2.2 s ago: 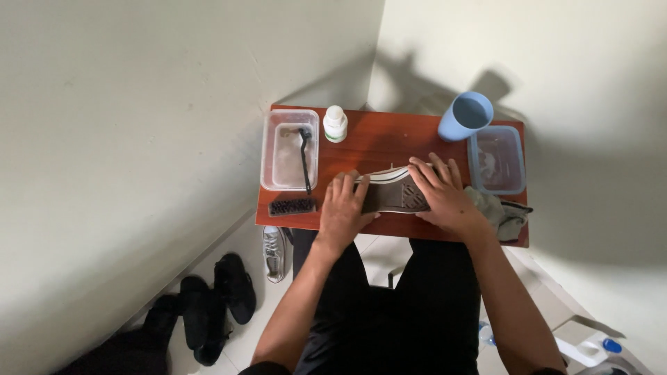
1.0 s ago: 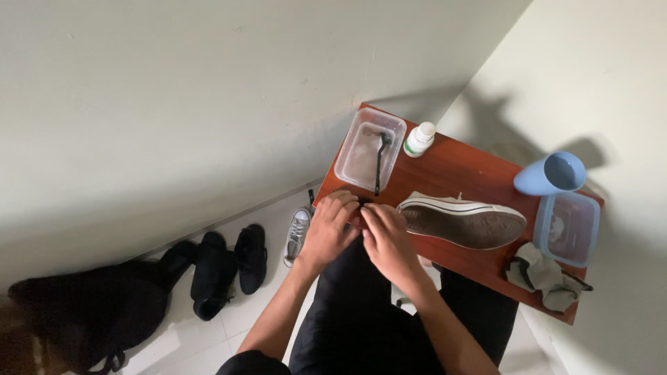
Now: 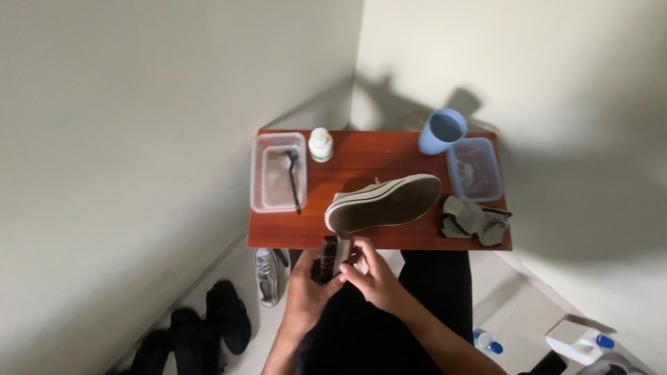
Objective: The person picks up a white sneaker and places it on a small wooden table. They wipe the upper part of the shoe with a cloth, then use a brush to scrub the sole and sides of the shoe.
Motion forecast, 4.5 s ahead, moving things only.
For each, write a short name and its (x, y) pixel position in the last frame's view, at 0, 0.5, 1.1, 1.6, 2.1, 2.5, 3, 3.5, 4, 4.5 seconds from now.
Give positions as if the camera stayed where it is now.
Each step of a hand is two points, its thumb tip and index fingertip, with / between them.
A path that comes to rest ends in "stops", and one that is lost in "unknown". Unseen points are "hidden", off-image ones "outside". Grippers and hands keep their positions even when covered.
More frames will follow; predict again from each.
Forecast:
white sneaker with brown sole: (382, 203) (382, 203) (382, 203) (382, 203) (382, 203) (386, 201) (380, 205) (376, 183) (381, 180) (383, 195)
dark rectangular scrub brush: (335, 257) (444, 210) (465, 168) (462, 167) (496, 160) (512, 161) (466, 183) (415, 208) (376, 214) (414, 200)
left hand: (347, 274)/(331, 254) (456, 234)/(442, 203) (466, 207)/(473, 194) (466, 209)/(474, 194) (466, 210)/(471, 194) (419, 209)/(420, 184) (355, 235)/(358, 197) (371, 221)/(347, 195) (364, 234)/(357, 191) (404, 264)/(375, 219)
right hand: (341, 267)/(342, 247) (452, 215)/(461, 198) (468, 171)/(480, 158) (465, 170)/(475, 154) (502, 160)/(517, 147) (515, 167)/(523, 149) (483, 189)/(479, 181) (426, 212)/(419, 201) (377, 225)/(389, 200) (421, 200)/(420, 185)

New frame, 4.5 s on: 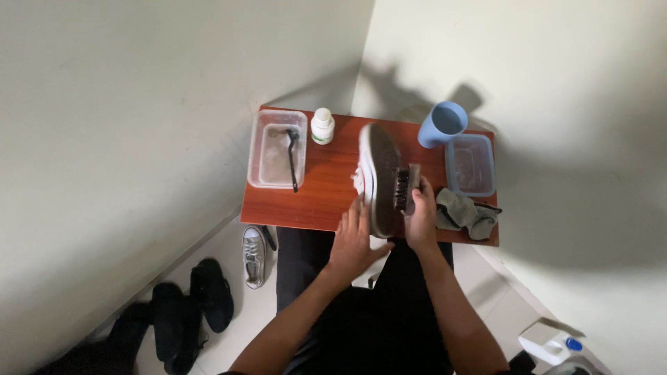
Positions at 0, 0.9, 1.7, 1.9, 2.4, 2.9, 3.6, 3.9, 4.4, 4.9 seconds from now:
white sneaker with brown sole: (378, 180) (369, 189) (356, 209) stops
dark rectangular scrub brush: (407, 189) (465, 191) (422, 203) (422, 191) (421, 207) (424, 220) (426, 217) (421, 182) (415, 195) (420, 212)
left hand: (393, 247)/(369, 201) (405, 216)/(409, 173) (389, 220)/(392, 183) (394, 219)/(393, 182) stops
right hand: (415, 187)/(415, 173) (478, 196)/(479, 182) (420, 211)/(429, 188) (419, 197)/(428, 175) (420, 216)/(420, 200) (420, 227)/(431, 205) (420, 227)/(431, 204) (420, 189)/(429, 168) (412, 202)/(420, 179) (416, 222)/(425, 199)

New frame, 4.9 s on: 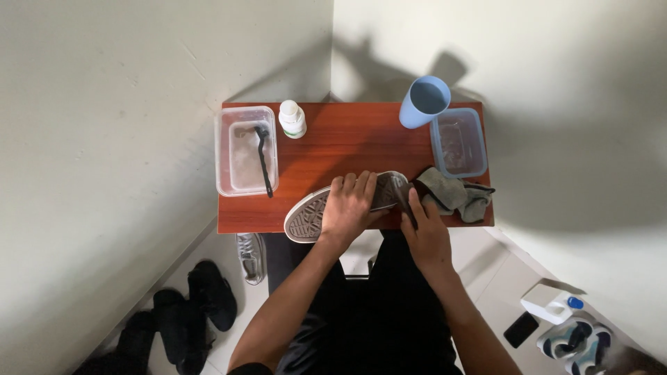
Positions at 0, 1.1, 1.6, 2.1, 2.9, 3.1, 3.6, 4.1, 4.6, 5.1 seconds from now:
dark rectangular scrub brush: (407, 203) (406, 196) (398, 181) (393, 171) (400, 193) (406, 209) (412, 201) (414, 192) (410, 180) (399, 176)
right hand: (405, 215)/(412, 189) (402, 206)/(409, 180) (397, 190)/(404, 164) (392, 182)/(398, 157) (397, 202)/(404, 177) (404, 217)/(410, 193) (407, 210)/(417, 184) (409, 198)/(419, 172) (408, 185)/(417, 159) (397, 185)/(404, 159)

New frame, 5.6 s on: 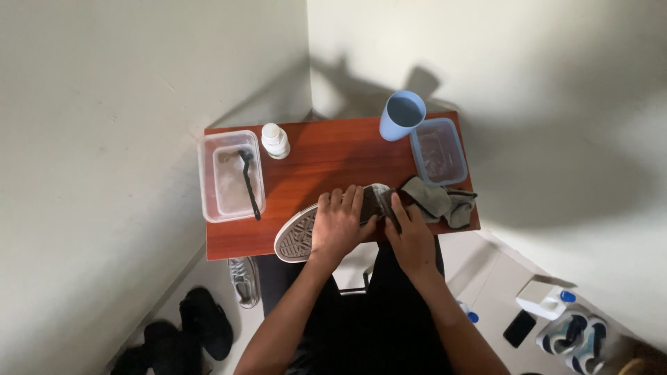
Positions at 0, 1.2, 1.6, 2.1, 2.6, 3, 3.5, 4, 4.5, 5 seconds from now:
dark rectangular scrub brush: (391, 210) (392, 219) (390, 197) (390, 222) (389, 234) (394, 207) (391, 199) (390, 221) (389, 230) (386, 215)
left hand: (377, 217)/(359, 188) (375, 225)/(360, 189) (365, 231)/(363, 194) (357, 236)/(364, 199) (369, 228)/(360, 195) stops
right hand: (389, 219)/(395, 194) (389, 229)/(397, 204) (390, 204)/(398, 180) (386, 234)/(398, 207) (385, 243)/(397, 219) (391, 218)/(403, 192) (389, 210)/(401, 183) (386, 230)/(399, 204) (386, 241)/(397, 214) (382, 225)/(395, 201)

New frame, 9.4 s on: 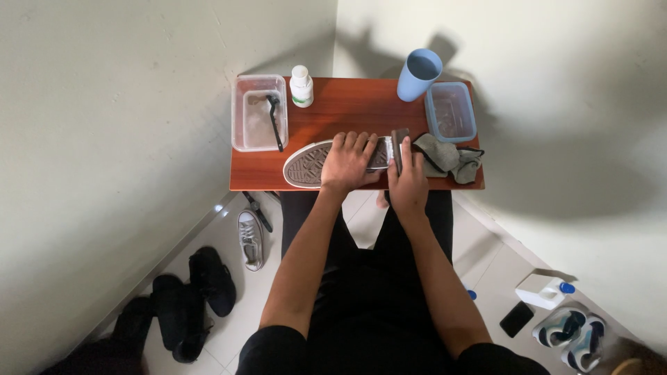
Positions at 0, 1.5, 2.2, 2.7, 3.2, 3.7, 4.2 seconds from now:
dark rectangular scrub brush: (399, 149) (406, 162) (404, 154) (401, 164) (401, 158) (402, 150) (400, 152)
right hand: (393, 162)/(407, 137) (400, 173)/(413, 150) (398, 166)/(410, 144) (396, 176)/(408, 153) (395, 170)/(408, 146) (396, 163)/(409, 139) (395, 165)/(407, 141)

